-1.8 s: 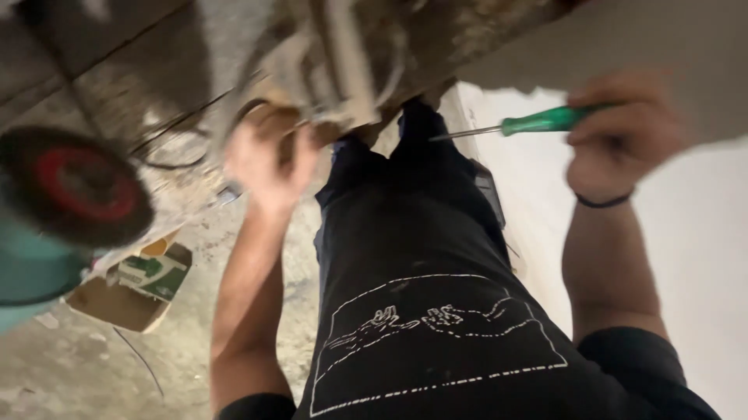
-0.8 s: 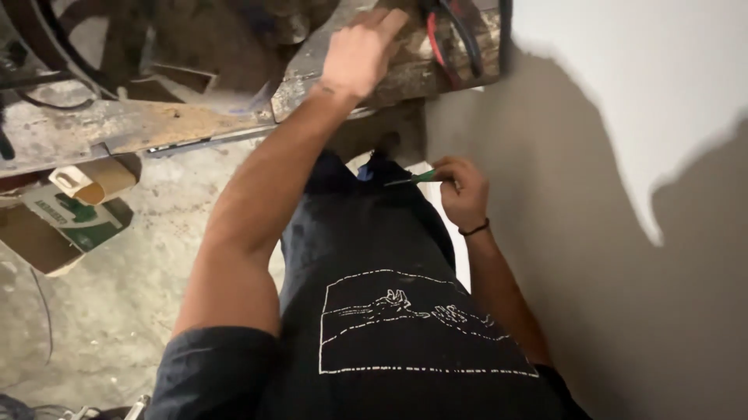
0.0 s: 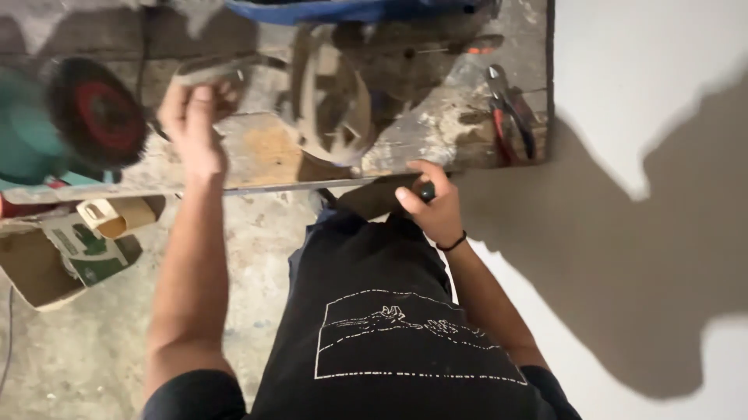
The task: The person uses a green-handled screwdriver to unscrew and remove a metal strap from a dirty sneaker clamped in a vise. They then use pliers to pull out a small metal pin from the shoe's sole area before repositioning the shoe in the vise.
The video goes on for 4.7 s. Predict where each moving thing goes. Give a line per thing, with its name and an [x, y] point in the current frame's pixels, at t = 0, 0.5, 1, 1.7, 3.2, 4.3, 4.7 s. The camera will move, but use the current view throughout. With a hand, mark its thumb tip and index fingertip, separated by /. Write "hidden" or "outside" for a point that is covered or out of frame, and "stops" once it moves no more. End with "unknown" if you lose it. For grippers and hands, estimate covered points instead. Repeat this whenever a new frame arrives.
green-handled screwdriver: [425, 191] [406, 159] [381, 117] [376, 43] [379, 132] [384, 121] [385, 122]
dirty grey pump with handle and cord: [327, 99] [344, 90] [317, 96] [311, 71] [374, 99] [357, 107] [365, 108]
left hand: [205, 93]/[215, 80] [293, 42]/[330, 23] [265, 87]/[269, 44] [328, 106]/[241, 94] [367, 150]/[373, 129] [342, 161]/[364, 128] [346, 164]/[354, 147]
right hand: [403, 193]/[412, 166] [346, 153]/[382, 110] [347, 122]/[372, 62] [345, 51]/[343, 27] [374, 144]/[385, 124] [385, 136]/[394, 115] [373, 141]/[391, 113]

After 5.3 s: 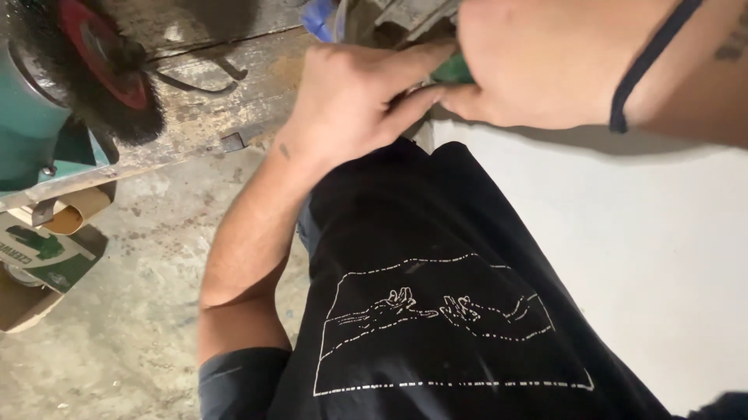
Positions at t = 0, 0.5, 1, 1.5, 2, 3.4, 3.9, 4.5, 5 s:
green-handled screwdriver: [451, 70] [454, 61] [440, 49] [438, 68] [441, 55] hidden [454, 85] [449, 64] [433, 83]
dirty grey pump with handle and cord: [392, 23] [334, 10] [322, 22] [320, 16] outside [352, 12] [362, 22] [371, 15] [359, 9]
left hand: [446, 95]/[450, 52] [416, 84]/[397, 65] [402, 74]/[391, 52] [413, 90]/[387, 81] [415, 86]/[418, 42] [430, 89]/[410, 76] [427, 98]/[430, 59] [417, 90]/[433, 52] [432, 101]/[419, 61]
right hand: [456, 111]/[533, 58] [548, 96]/[610, 62] [408, 114]/[461, 81] [488, 46]/[522, 41] [423, 93]/[506, 99] [477, 26]/[519, 23] [456, 118]/[539, 111] [423, 113]/[493, 125] [498, 70]/[517, 64]

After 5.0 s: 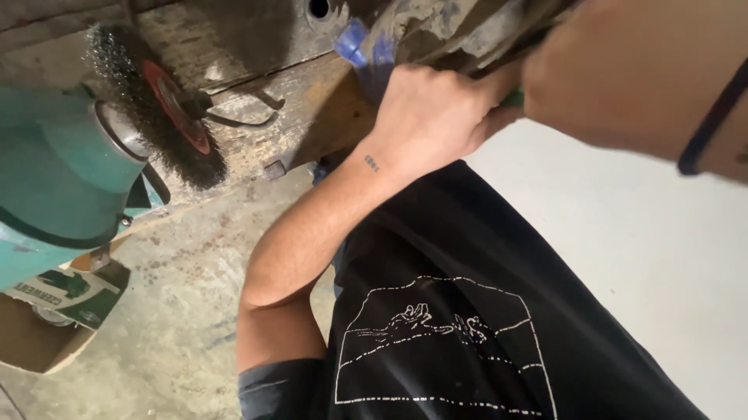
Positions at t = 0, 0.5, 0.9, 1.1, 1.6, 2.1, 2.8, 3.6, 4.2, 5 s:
green-handled screwdriver: [514, 98] [533, 77] [528, 89] [526, 94] [521, 107] [540, 86] hidden hidden hidden hidden
dirty grey pump with handle and cord: [450, 35] [449, 51] [453, 56] [449, 55] [442, 52] [434, 47] [444, 39] [440, 40] [437, 43] [456, 36]
left hand: [522, 115]/[507, 79] [515, 103]/[528, 58] [507, 115]/[507, 105] [505, 108]/[502, 101] [508, 122]/[511, 91] [508, 117]/[505, 85] [503, 113]/[489, 99] [503, 99]/[476, 99] [502, 106]/[485, 93] [503, 116]/[490, 100]
right hand: [584, 84]/[605, 78] [514, 130]/[551, 103] [532, 127]/[580, 110] [532, 134]/[576, 114] [544, 128]/[584, 125] [510, 130]/[546, 112] [564, 69]/[592, 55] [521, 116]/[550, 83] [532, 108]/[569, 89] [559, 109]/[592, 87]

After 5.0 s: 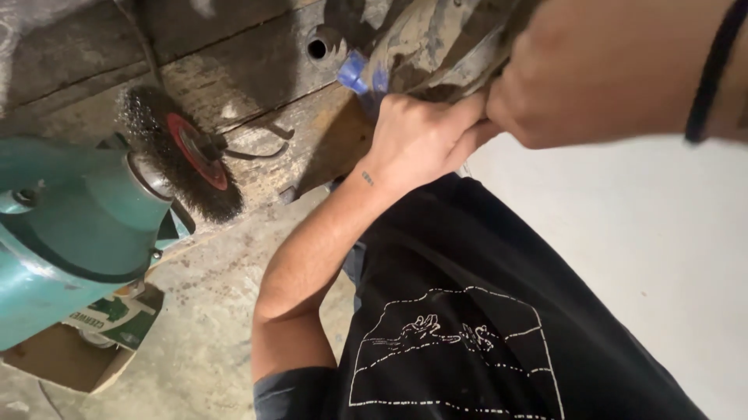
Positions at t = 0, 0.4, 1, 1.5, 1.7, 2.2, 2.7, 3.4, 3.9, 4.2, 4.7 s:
dirty grey pump with handle and cord: [444, 52] [454, 41] [487, 43] [516, 34] [504, 31] [526, 30] [506, 33] [494, 35] [494, 42] [495, 37] [503, 30]
left hand: [495, 123]/[481, 109] [497, 114]/[485, 110] [478, 152]/[473, 134] [526, 125]/[518, 119] [513, 126]/[493, 125] [530, 133]/[522, 117] [518, 134]/[506, 119] [496, 137]/[490, 123] [508, 133]/[494, 115] [488, 151]/[476, 142] [504, 133]/[520, 79]
right hand: [548, 113]/[578, 91] [511, 173]/[507, 108] [651, 245]/[631, 208] [582, 97]/[580, 102] outside/[662, 150] [705, 100]/[619, 116] [737, 106]/[624, 114] [710, 94]/[603, 124] [676, 104]/[626, 117] [677, 130]/[620, 139] [654, 143]/[623, 139]

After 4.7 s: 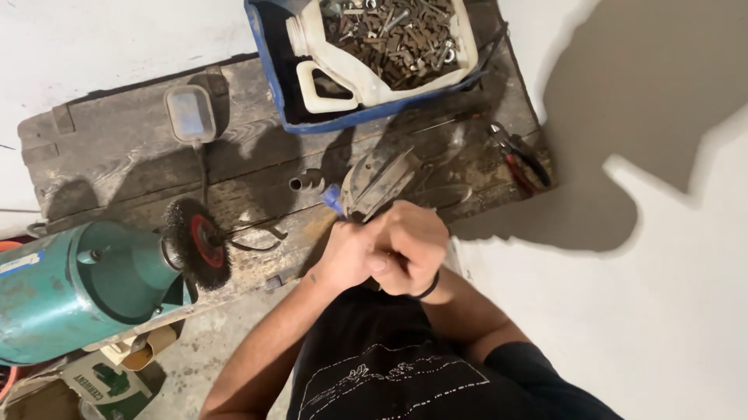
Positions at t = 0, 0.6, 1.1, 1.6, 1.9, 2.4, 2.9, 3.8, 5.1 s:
dirty grey pump with handle and cord: [379, 183] [376, 180] [379, 175] [372, 173] [375, 173] [376, 167] [374, 171] [367, 173] [357, 173]
left hand: [389, 246]/[396, 211] [389, 247]/[395, 211] [389, 239]/[395, 212] [384, 232]/[391, 215] [380, 245]/[386, 223] [381, 233]/[383, 232] [390, 228]/[395, 216] [384, 222]/[392, 215] [374, 222]/[372, 216]
right hand: [374, 247]/[385, 247] [365, 256]/[384, 251] [365, 250]/[372, 234] [379, 237]/[387, 240] [380, 253]/[377, 248] [392, 213]/[380, 224] [379, 229]/[375, 216] [394, 224]/[392, 203] [390, 235]/[375, 202]

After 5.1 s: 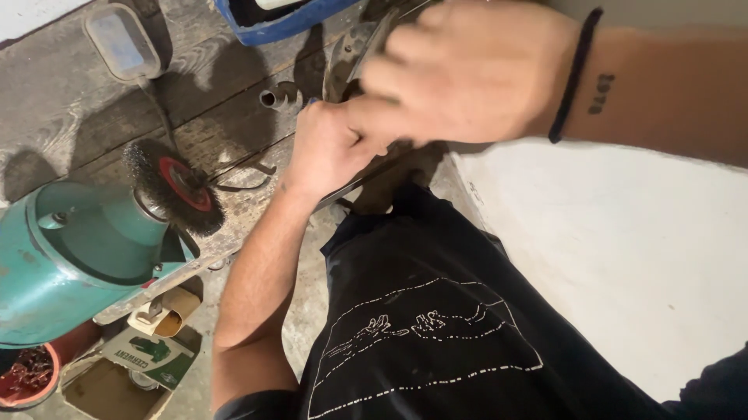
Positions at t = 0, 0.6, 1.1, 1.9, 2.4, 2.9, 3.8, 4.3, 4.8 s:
green-handled screwdriver: hidden [395, 105] [458, 90] [539, 71] [635, 25] [633, 7] outside hidden hidden
dirty grey pump with handle and cord: [356, 68] [368, 63] [374, 59] [371, 103] [371, 103] [371, 103] [371, 103] [356, 153] [354, 145]
left hand: [390, 131]/[386, 123] [409, 116]/[374, 99] [406, 122]/[386, 102] [385, 153]/[386, 145] [463, 180]/[463, 178] [491, 51]/[481, 44] [370, 182]/[307, 171] [412, 181]/[314, 148] [411, 166]/[322, 144]
right hand: [418, 142]/[391, 101] [416, 142]/[420, 78] [424, 120]/[416, 93] [574, 67]/[582, 50] [692, 23]/[687, 5] [664, 30]/[670, 18] outside [364, 197]/[332, 153] [366, 182]/[351, 148]

